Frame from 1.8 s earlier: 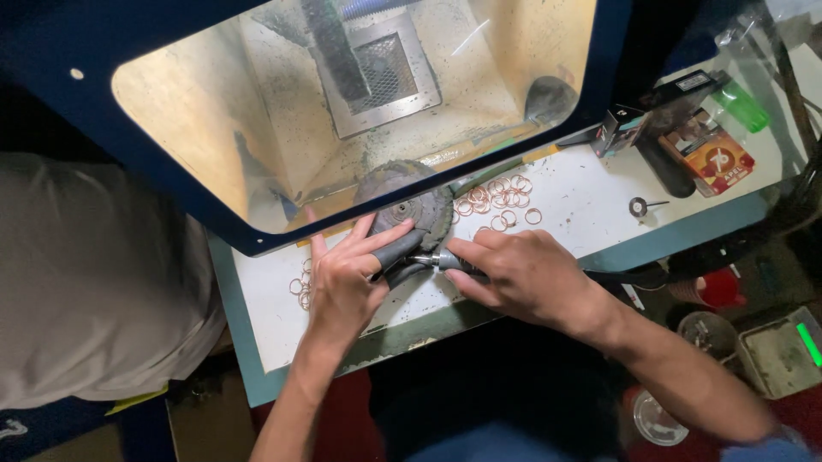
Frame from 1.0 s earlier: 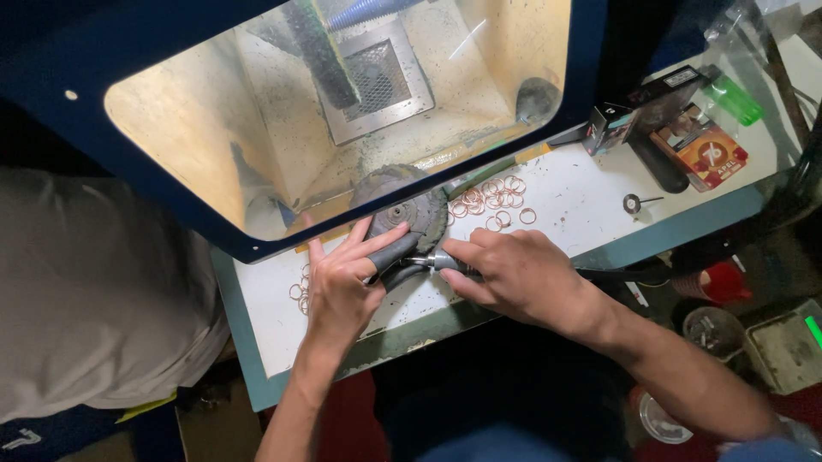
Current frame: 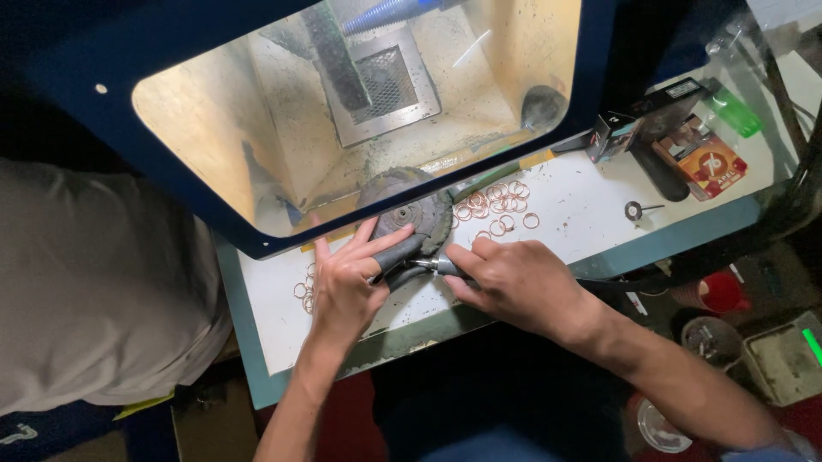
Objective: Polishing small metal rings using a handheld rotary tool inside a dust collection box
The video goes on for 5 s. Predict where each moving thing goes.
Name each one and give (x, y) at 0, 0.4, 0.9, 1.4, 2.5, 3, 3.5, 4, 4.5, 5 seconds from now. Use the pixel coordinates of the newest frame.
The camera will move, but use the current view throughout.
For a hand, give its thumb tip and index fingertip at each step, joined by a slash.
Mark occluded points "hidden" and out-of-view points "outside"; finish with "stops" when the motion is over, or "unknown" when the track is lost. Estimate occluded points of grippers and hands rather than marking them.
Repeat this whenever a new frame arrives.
handheld rotary tool: (452, 267) (475, 265) (452, 266) stops
right hand: (451, 282)/(450, 249) (469, 283)/(471, 248) (448, 283)/(448, 250) stops

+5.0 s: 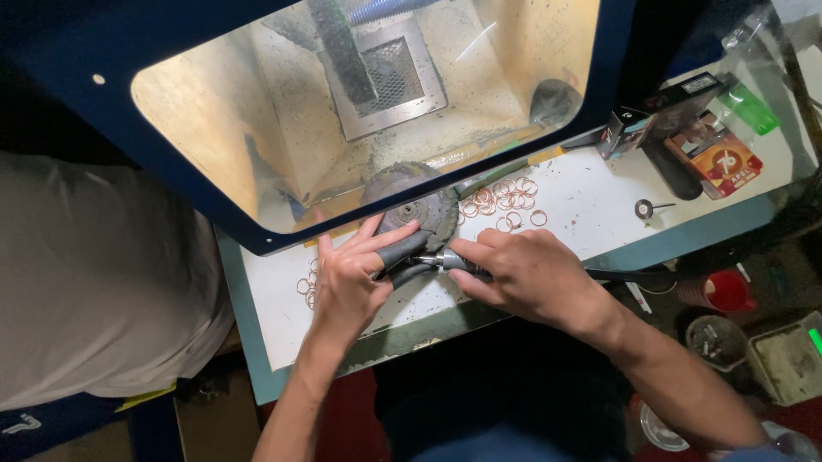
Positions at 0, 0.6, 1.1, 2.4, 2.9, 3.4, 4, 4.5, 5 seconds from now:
handheld rotary tool: (456, 261) (456, 261) (457, 262) (511, 261) (514, 260) (516, 260) (555, 213) (518, 213) (497, 239)
left hand: (424, 267)/(420, 256) (422, 266)/(419, 255) (423, 270)/(420, 254) (371, 293)/(356, 318) (242, 326)/(247, 309) (370, 307)/(319, 289) (360, 328)/(349, 294) (428, 357)/(437, 331) (416, 370)/(406, 374)
right hand: (455, 275)/(449, 245) (457, 277)/(448, 248) (457, 277)/(455, 249) (506, 270)/(503, 237) (507, 268)/(505, 236) (506, 269)/(505, 233) (537, 232)/(543, 186) (507, 230)/(513, 193) (483, 253)/(483, 223)

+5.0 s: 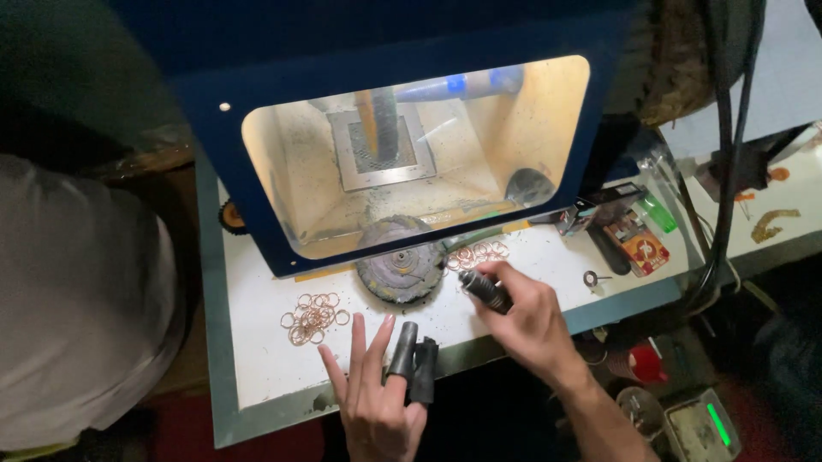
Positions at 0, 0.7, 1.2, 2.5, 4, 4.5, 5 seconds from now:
handheld rotary tool: (484, 290) (417, 276) (407, 270) (407, 287) (497, 271) (488, 269) (484, 264)
left hand: (405, 408)/(397, 410) (380, 394)/(379, 403) (377, 410)/(380, 417) (371, 383)/(378, 364) (404, 310)/(401, 312) (396, 315)/(398, 315) (405, 310)/(400, 311)
right hand: (471, 301)/(473, 275) (409, 291)/(406, 269) (394, 291)/(403, 258) (399, 303)/(411, 291) (488, 273)/(499, 255) (479, 273)/(487, 252) (478, 270)/(487, 248)

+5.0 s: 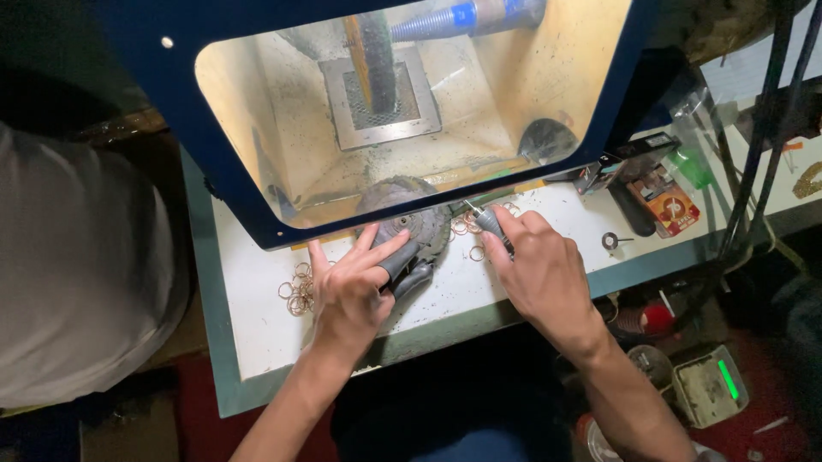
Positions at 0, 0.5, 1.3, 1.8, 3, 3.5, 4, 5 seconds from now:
handheld rotary tool: (493, 228) (468, 277) (450, 274) stops
left hand: (407, 278)/(403, 279) (395, 278)/(403, 275) (416, 278)/(412, 267) stops
right hand: (486, 235)/(497, 211) (461, 289)/(459, 257) (452, 293)/(444, 266) (451, 289)/(449, 270) (451, 289)/(443, 262) (452, 288)/(445, 271) (452, 286)/(441, 265) (449, 290)/(449, 276)

